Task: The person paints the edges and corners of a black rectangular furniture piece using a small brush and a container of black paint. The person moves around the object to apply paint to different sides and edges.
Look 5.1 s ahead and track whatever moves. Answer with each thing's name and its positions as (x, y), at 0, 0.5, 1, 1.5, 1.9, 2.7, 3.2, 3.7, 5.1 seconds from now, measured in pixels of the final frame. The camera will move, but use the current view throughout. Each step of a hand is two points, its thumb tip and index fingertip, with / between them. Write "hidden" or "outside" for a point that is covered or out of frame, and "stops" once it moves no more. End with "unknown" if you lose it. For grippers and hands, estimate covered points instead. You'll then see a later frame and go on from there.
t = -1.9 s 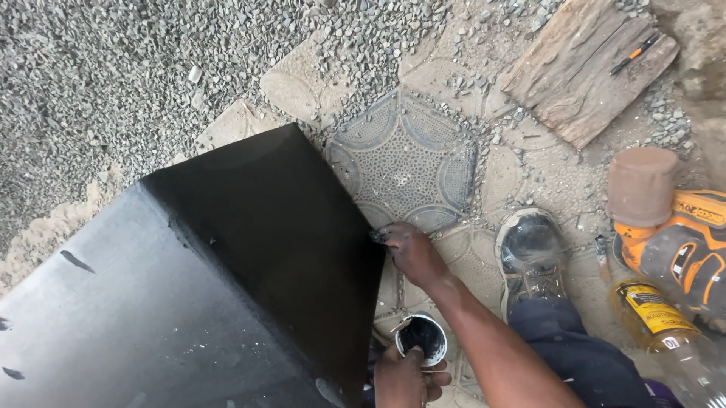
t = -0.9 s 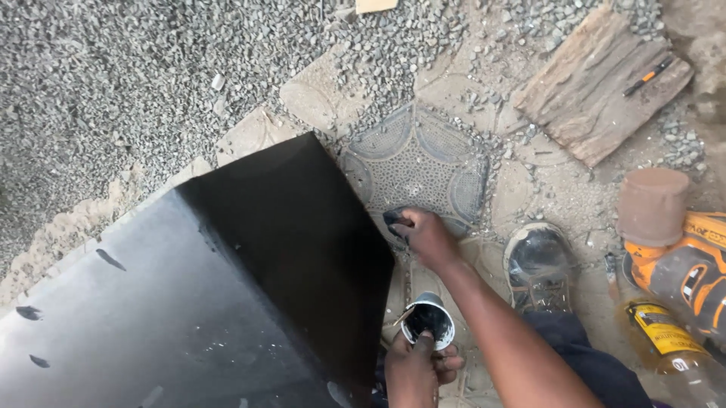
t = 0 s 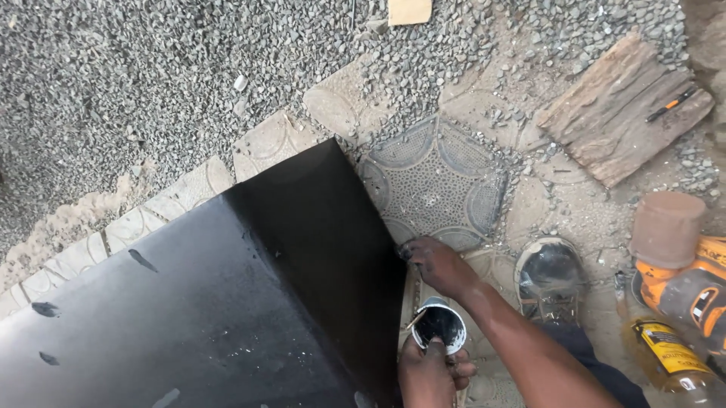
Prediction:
small cup of black paint with stir stick: (438, 326) (452, 325) (469, 356) (475, 351) (478, 356) (460, 337) (488, 316) (480, 307) (469, 305)
small black paint-soaked pad: (405, 253) (474, 266) (497, 321) (477, 358) (484, 364) (466, 247) (397, 211) (388, 199) (379, 209)
left hand: (437, 345)/(442, 323) (454, 339)/(460, 339) (442, 324)/(464, 327) (439, 327)/(470, 332) (445, 330)/(465, 334) (430, 317)/(448, 310) (440, 292)/(450, 292) (433, 284)/(441, 279) (422, 278)/(430, 279)
right hand: (429, 265)/(405, 260) (461, 285)/(485, 260) (487, 344)/(481, 326) (481, 362)/(477, 359) (476, 363)/(473, 363) (455, 243)/(456, 241) (394, 207)/(394, 212) (383, 199)/(381, 198) (388, 212)/(385, 226)

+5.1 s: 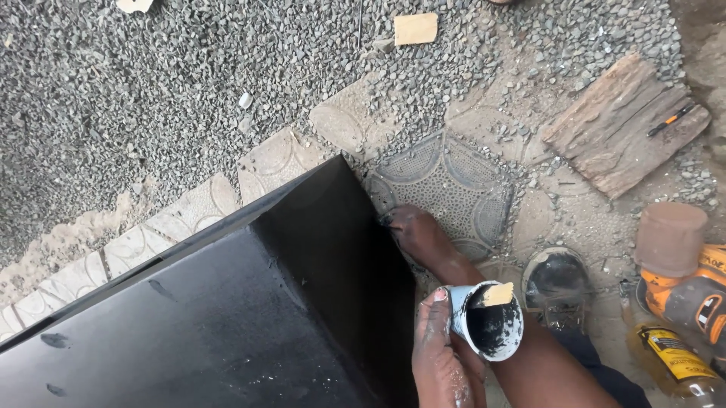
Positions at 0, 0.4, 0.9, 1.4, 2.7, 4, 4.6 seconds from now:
small cup of black paint with stir stick: (487, 320) (498, 320) (495, 301) (477, 297) (466, 277) (469, 273) (467, 292)
small black paint-soaked pad: (387, 221) (404, 253) (385, 193) (373, 192) (365, 167) (372, 176) (378, 189)
left hand: (439, 294)/(446, 294) (453, 295)/(459, 294) (446, 275)/(458, 274) (427, 272)/(438, 271) (417, 257)/(428, 257) (420, 253)/(431, 252) (412, 264)/(430, 253)
right hand: (396, 224)/(393, 238) (409, 258)/(407, 264) (390, 197)/(381, 199) (396, 206)/(374, 201) (370, 170)/(368, 166) (379, 178)/(366, 186) (402, 207)/(378, 203)

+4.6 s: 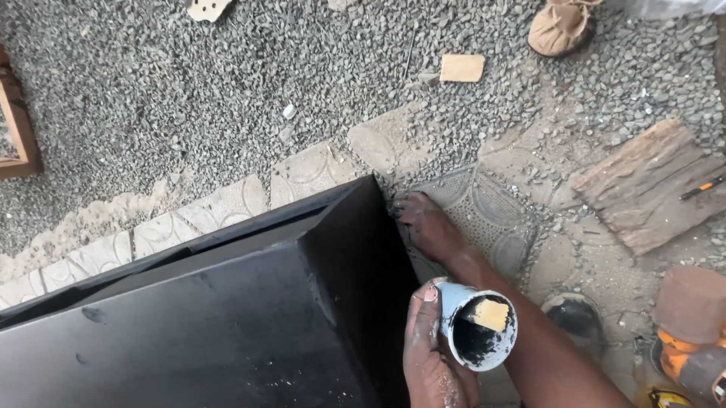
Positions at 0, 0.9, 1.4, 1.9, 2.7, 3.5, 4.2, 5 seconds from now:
small cup of black paint with stir stick: (478, 326) (476, 392) outside outside (228, 169) (218, 178) (227, 179) (226, 169)
small black paint-soaked pad: (398, 210) (506, 397) outside outside (364, 130) (360, 167) (334, 162) (275, 175)
left hand: (427, 291)/(446, 283) (432, 353)/(446, 354) outside outside/(220, 384) (231, 196)/(209, 182) (220, 189)/(197, 168) (231, 193)/(204, 177) (226, 185)/(216, 182)
right hand: (419, 230)/(397, 223) outside/(500, 397) outside outside (361, 132)/(364, 141) (368, 161)/(373, 166) (334, 167)/(339, 179) (278, 184)/(285, 197)

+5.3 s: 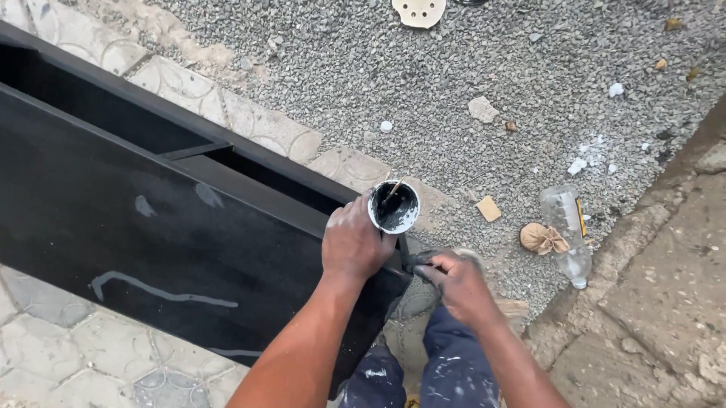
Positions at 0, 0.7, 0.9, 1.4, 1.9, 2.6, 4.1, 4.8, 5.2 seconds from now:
small cup of black paint with stir stick: (394, 207) (395, 209) (395, 209) (399, 209) (401, 208) (397, 209) (401, 214) (405, 204) (390, 178)
small black paint-soaked pad: (420, 263) (425, 263) (426, 250) (409, 247) (413, 268) (423, 254) hidden hidden (385, 169)
left hand: (395, 222)/(374, 203) (391, 226)/(370, 195) (392, 224)/(370, 197) (393, 223)/(375, 202) (396, 225)/(375, 198) (394, 229)/(372, 196) (386, 226)/(376, 201) (387, 221)/(378, 195) (374, 202)/(358, 178)
right hand: (413, 278)/(419, 279) (423, 271)/(430, 281) (424, 263)/(425, 260) (406, 246)/(403, 250) (419, 278)/(423, 299) (434, 260)/(423, 275) (390, 227)/(391, 228) (397, 217)/(383, 212) (377, 170)/(383, 192)

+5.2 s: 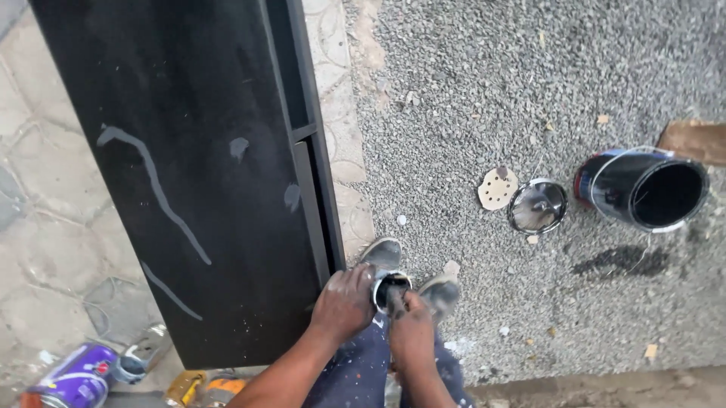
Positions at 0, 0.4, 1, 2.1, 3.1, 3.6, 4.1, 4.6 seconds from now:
small cup of black paint with stir stick: (391, 292) (403, 266) (435, 329) (426, 335) (435, 330) (432, 332) (430, 330) (435, 298)
small black paint-soaked pad: (399, 294) (429, 264) (466, 287) hidden hidden hidden (361, 260) (414, 252)
left hand: (366, 292)/(373, 268) (407, 283)/(379, 261) (453, 326)/(429, 320) (430, 331)/(425, 322) (440, 326)/(437, 317) (436, 329)/(432, 322) (434, 327)/(430, 322) (450, 299)/(442, 304)
right hand: (396, 291)/(382, 300) (416, 265)/(427, 283) (458, 295)/(462, 301) (349, 271)/(348, 268) (346, 249)/(339, 240) (344, 263)/(343, 253) (350, 255)/(354, 248) (407, 258)/(422, 264)

